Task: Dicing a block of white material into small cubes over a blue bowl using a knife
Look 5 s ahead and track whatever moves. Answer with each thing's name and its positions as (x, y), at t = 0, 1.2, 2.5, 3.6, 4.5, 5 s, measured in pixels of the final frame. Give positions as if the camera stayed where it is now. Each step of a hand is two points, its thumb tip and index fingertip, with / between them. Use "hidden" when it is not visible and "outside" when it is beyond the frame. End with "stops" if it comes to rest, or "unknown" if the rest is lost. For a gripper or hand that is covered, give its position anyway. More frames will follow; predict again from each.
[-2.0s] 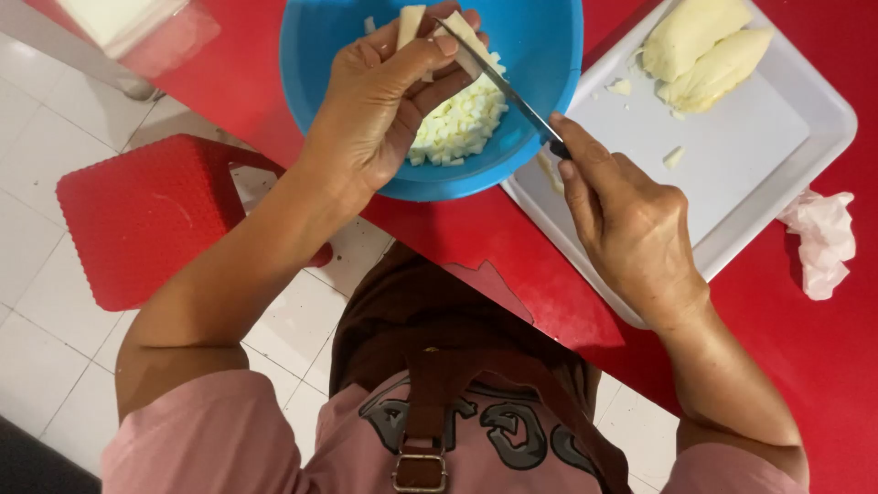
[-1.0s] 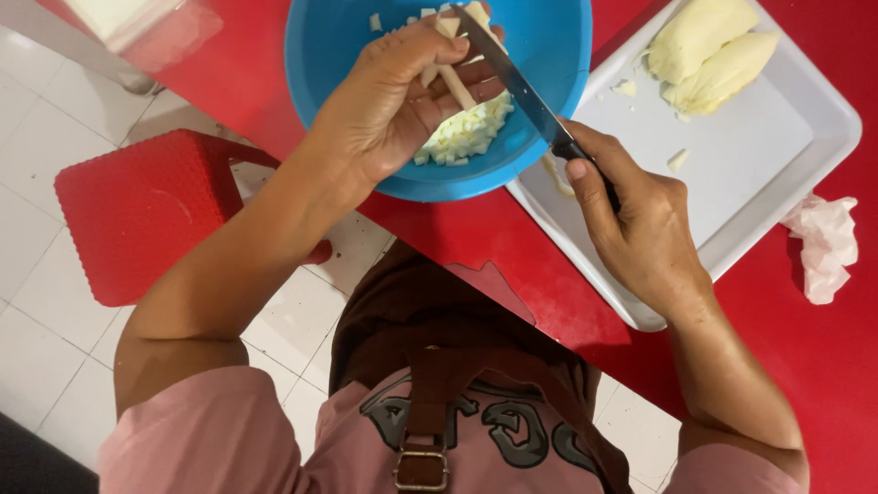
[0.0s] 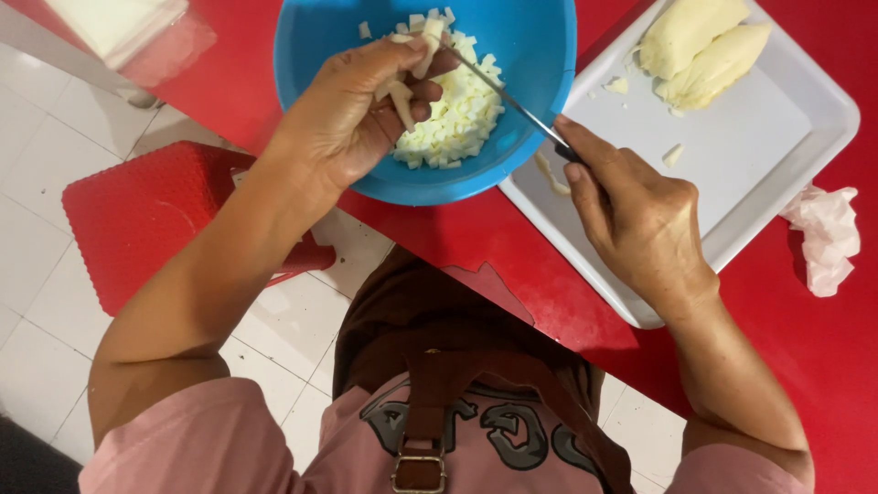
black-handled knife: (535, 121) (524, 121) (530, 118) (534, 111) (525, 105) (528, 100)
small white vegetable strips: (416, 66) (404, 78) (399, 60) (394, 57) (415, 51) (406, 56)
left hand: (429, 46)/(445, 43) (429, 54)/(443, 41) (436, 57)/(440, 43) (400, 49)/(382, 69) (427, 48)/(452, 35) (415, 57)/(431, 47)
right hand: (576, 168)/(566, 125) (561, 170)/(557, 123) (563, 172)/(562, 120) (570, 170)/(565, 115) (561, 155)/(558, 108) (565, 157)/(566, 108)

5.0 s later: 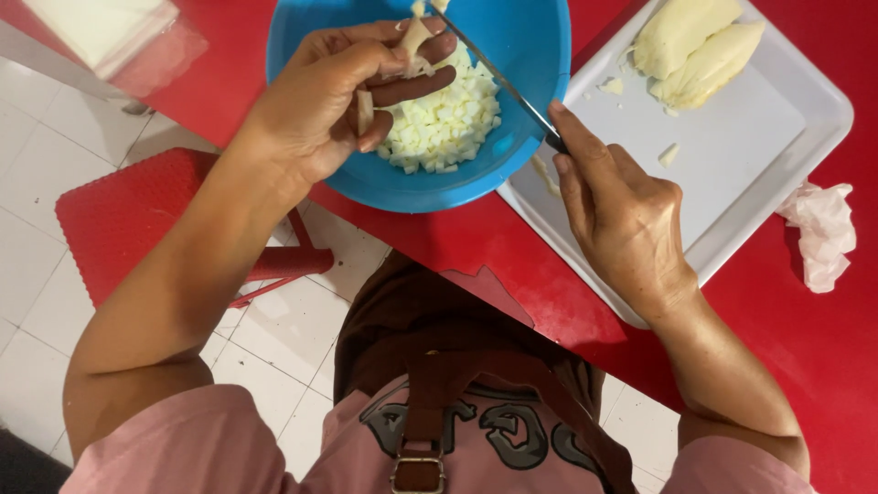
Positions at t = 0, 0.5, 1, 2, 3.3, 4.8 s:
black-handled knife: (524, 104) (518, 114) (513, 118) (516, 121) (517, 119) (509, 114)
left hand: (410, 62)/(426, 52) (418, 72)/(447, 47) (419, 78)/(450, 60) (411, 49)/(435, 29) (415, 56)/(441, 24) (411, 43)/(421, 36)
right hand: (563, 161)/(562, 112) (555, 165)/(552, 117) (553, 167)/(552, 119) (554, 171)/(551, 123) (549, 168)/(549, 121) (542, 166)/(542, 118)

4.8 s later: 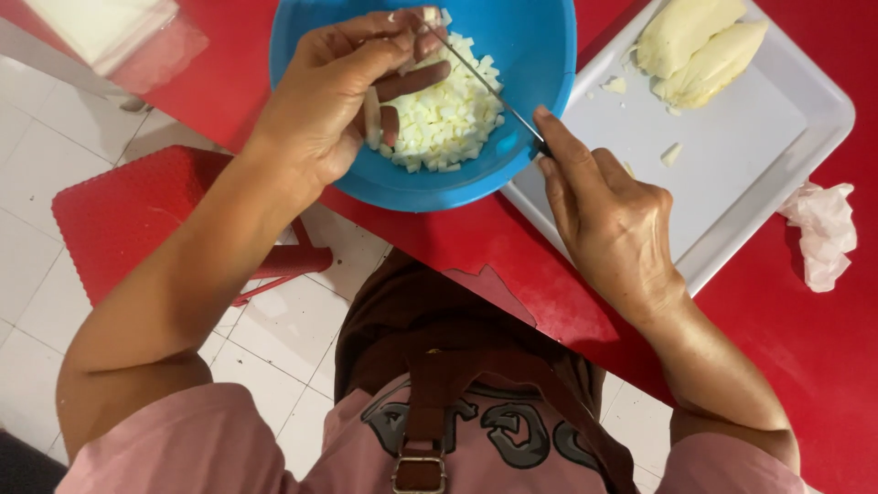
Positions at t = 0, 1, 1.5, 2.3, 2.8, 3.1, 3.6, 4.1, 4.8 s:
black-handled knife: (514, 113) (770, 106) (742, 105) (521, 116) (515, 122) (525, 118) (513, 132) (504, 139) (506, 129)
small white vegetable strips: (405, 58) (466, 66) (497, 70) (423, 45) (428, 56) (434, 51) (431, 61) (429, 75) (429, 50)
left hand: (417, 40)/(427, 32) (652, 129)/(579, 142) (490, 94)/(530, 33) (408, 69)/(414, 23) (420, 78)/(421, 29) (418, 78)/(416, 32) (421, 81)/(418, 31) (421, 78)/(424, 33) (424, 63)/(430, 12)
right hand: (548, 165)/(549, 116) (780, 131)/(784, 78) (754, 141)/(758, 89) (553, 158)/(553, 111) (560, 171)/(550, 130) (567, 172)/(564, 126) (546, 184)/(542, 134) (546, 188)/(536, 141) (552, 176)/(545, 130)

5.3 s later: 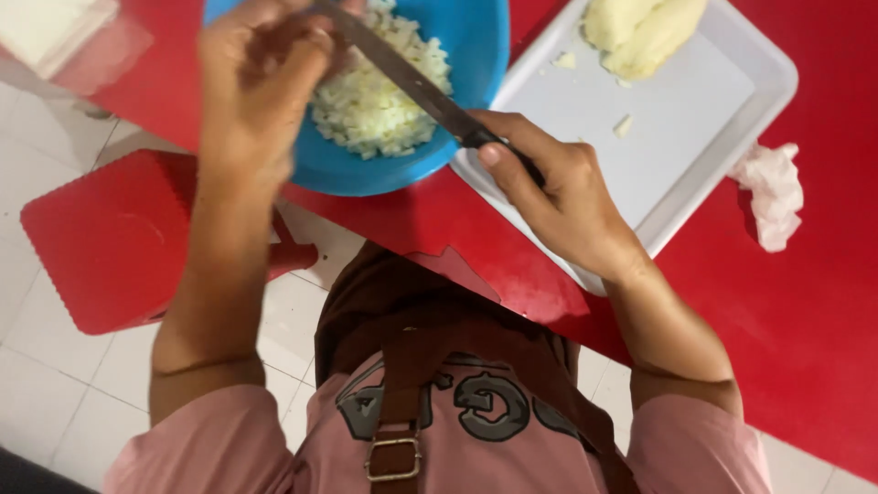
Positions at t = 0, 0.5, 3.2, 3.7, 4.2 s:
black-handled knife: (436, 104) (643, 60) (833, 123) (834, 123) (818, 124)
large pale peeled vegetable block: (617, 16) hidden hidden hidden (654, 64)
left hand: (331, 36)/(341, 19) (445, 51)/(463, 6) unknown
right hand: (489, 152)/(464, 119) (654, 100)/(650, 53) (833, 155)/(806, 143) (838, 155)/(809, 140) (823, 156)/(795, 141)

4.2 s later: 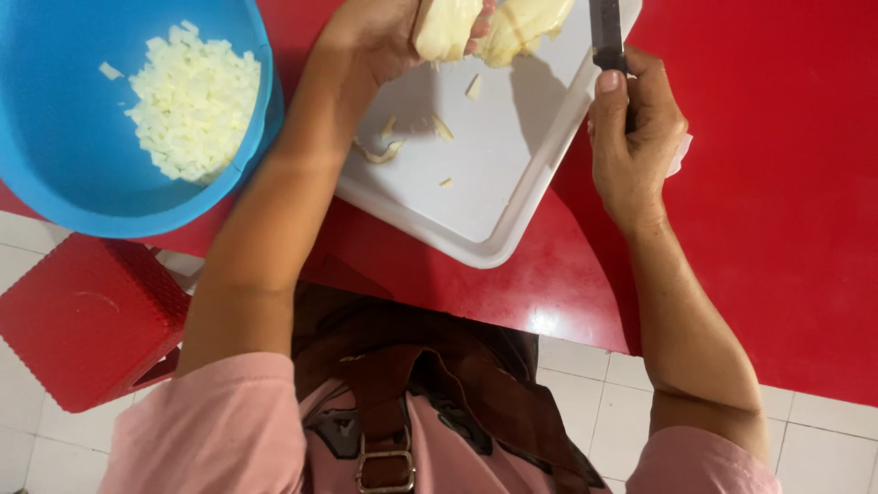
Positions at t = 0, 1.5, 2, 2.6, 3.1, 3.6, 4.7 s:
black-handled knife: (608, 41) (531, 101) (532, 100) (511, 114) (480, 114) (437, 129) (446, 122)
large pale peeled vegetable block: (447, 23) (453, 62) (439, 83) (426, 101) (382, 110) (394, 104) (391, 100)
left hand: outside (392, 24)/(352, 68) unknown
right hand: (614, 75)/(604, 64) (553, 122)/(552, 115) (549, 123)/(548, 117) (531, 138)/(535, 125) (502, 144)/(506, 127) (476, 166)/(471, 135) (489, 160)/(473, 126)

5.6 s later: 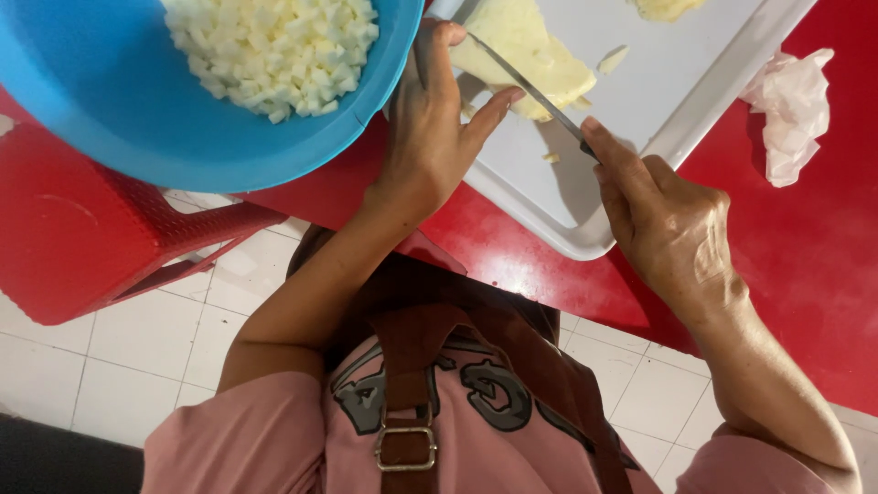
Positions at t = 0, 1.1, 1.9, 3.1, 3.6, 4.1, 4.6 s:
black-handled knife: (557, 114) (550, 117) (550, 131) (588, 100) (539, 177) (599, 140) (561, 136)
large pale peeled vegetable block: (519, 58) (522, 53) (528, 53) (588, 28) (586, 37) stops
pale half-round vegetable slice: hidden hidden (498, 94) (506, 80) (498, 76) (509, 78) (510, 93)
left hand: (521, 87)/(466, 44) (516, 89)/(468, 50) (466, 106)/(487, 59) (507, 98)/(515, 70) (492, 87)/(511, 32) (504, 69)/(515, 33) (493, 68)/(531, 34)
right hand: (605, 167)/(595, 131) (590, 168)/(581, 129) (595, 168)/(573, 129) (628, 143)/(622, 109) (576, 204)/(565, 164) (631, 191)/(638, 153) (600, 182)/(592, 157)

